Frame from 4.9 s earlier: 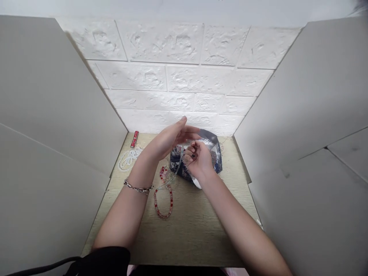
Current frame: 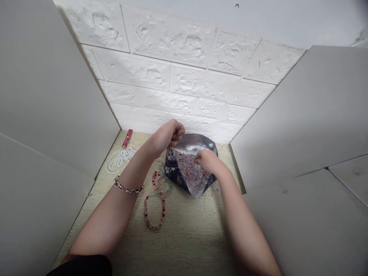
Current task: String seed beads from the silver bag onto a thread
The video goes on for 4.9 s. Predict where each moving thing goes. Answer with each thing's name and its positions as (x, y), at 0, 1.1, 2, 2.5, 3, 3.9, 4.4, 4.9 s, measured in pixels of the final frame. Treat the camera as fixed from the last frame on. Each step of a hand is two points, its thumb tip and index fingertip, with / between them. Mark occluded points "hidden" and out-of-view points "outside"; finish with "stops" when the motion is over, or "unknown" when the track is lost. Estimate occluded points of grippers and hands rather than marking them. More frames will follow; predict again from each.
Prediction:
thread strung with red, pink and teal beads: (156, 197) (155, 200) (155, 202) (154, 202) (154, 202) (154, 202) (153, 207) (153, 207)
left hand: (183, 129)/(177, 135) (206, 141)/(206, 151) (202, 143)/(195, 155) (200, 143)/(195, 154) (200, 142)/(197, 154) (200, 135)/(198, 139) (204, 132)/(205, 135) (203, 134)/(205, 136)
right hand: (198, 161)/(197, 164) (207, 137)/(208, 135) (201, 140)/(202, 137) (199, 141)/(200, 138) (199, 142)/(199, 140) (210, 134)/(211, 132) (204, 134)/(204, 134) (203, 134)/(204, 133)

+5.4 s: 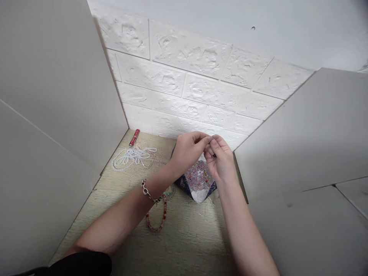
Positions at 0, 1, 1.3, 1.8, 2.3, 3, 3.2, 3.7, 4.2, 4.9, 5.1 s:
thread strung with red, pink and teal beads: (158, 207) (158, 202) stops
left hand: (212, 138)/(213, 143) (211, 138)/(211, 147) (212, 141)/(206, 149) (209, 145)/(210, 149) (206, 152)/(207, 155) (204, 142)/(208, 144) (205, 142)/(208, 142) (201, 136)/(208, 126) (202, 142)/(205, 142) (203, 138)/(205, 144) (204, 138)/(207, 142)
right hand: (212, 140)/(214, 139) (212, 139)/(210, 145) (220, 138)/(216, 136) (221, 140)/(213, 134) (215, 140)/(204, 137) (207, 143)/(207, 147) (208, 143)/(209, 149) (212, 142)/(211, 139) (213, 142)/(213, 139) (210, 142)/(210, 139) (209, 141)/(209, 140)

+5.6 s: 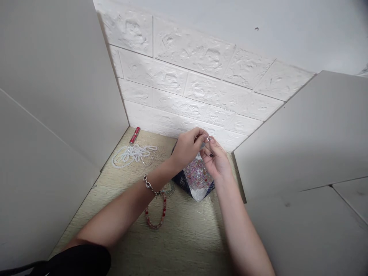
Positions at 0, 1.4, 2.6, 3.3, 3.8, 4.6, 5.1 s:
left hand: (205, 136)/(207, 139) (204, 136)/(206, 139) (205, 137)/(208, 142) (215, 146)/(212, 154) (218, 153)/(218, 163) (218, 145)/(218, 155) (207, 142)/(207, 148)
right hand: (210, 139)/(210, 139) (210, 140)/(211, 140) (209, 140)/(207, 140) (217, 141)/(216, 148) (241, 136)/(235, 146) (216, 145)/(214, 149) (217, 138)/(209, 139)

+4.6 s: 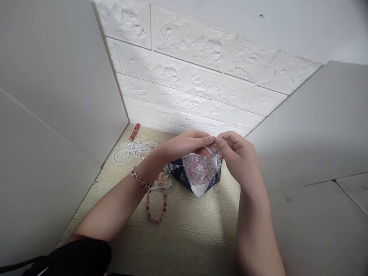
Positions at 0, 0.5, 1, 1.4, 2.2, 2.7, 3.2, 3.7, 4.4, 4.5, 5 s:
left hand: (218, 140)/(218, 150) (208, 138)/(207, 144) unknown
right hand: (216, 140)/(215, 144) (217, 133)/(209, 135) (221, 133)/(205, 132) (221, 132)/(202, 133) (206, 137)/(207, 145) (207, 136)/(207, 141) (213, 135)/(213, 136) (211, 136)/(211, 138) (210, 137)/(210, 140) (212, 138)/(212, 142) (208, 137)/(209, 142)

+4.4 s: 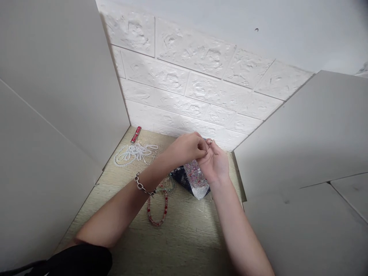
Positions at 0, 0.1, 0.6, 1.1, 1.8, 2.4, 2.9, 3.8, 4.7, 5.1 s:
left hand: (203, 152)/(203, 157) (205, 153)/(204, 158) (206, 137)/(195, 140) (208, 139)/(205, 144) (207, 140)/(205, 146) (198, 141)/(196, 145) (202, 141)/(201, 147) (203, 142)/(202, 148) (210, 138)/(211, 146) (211, 141)/(211, 148)
right hand: (210, 140)/(211, 143) (212, 141)/(213, 145) (208, 140)/(210, 144) (209, 143)/(205, 140) (209, 142)/(204, 142) (204, 161)/(203, 164) (200, 175)/(197, 176) (199, 172)/(196, 174) (216, 143)/(209, 140) (213, 141)/(211, 139)

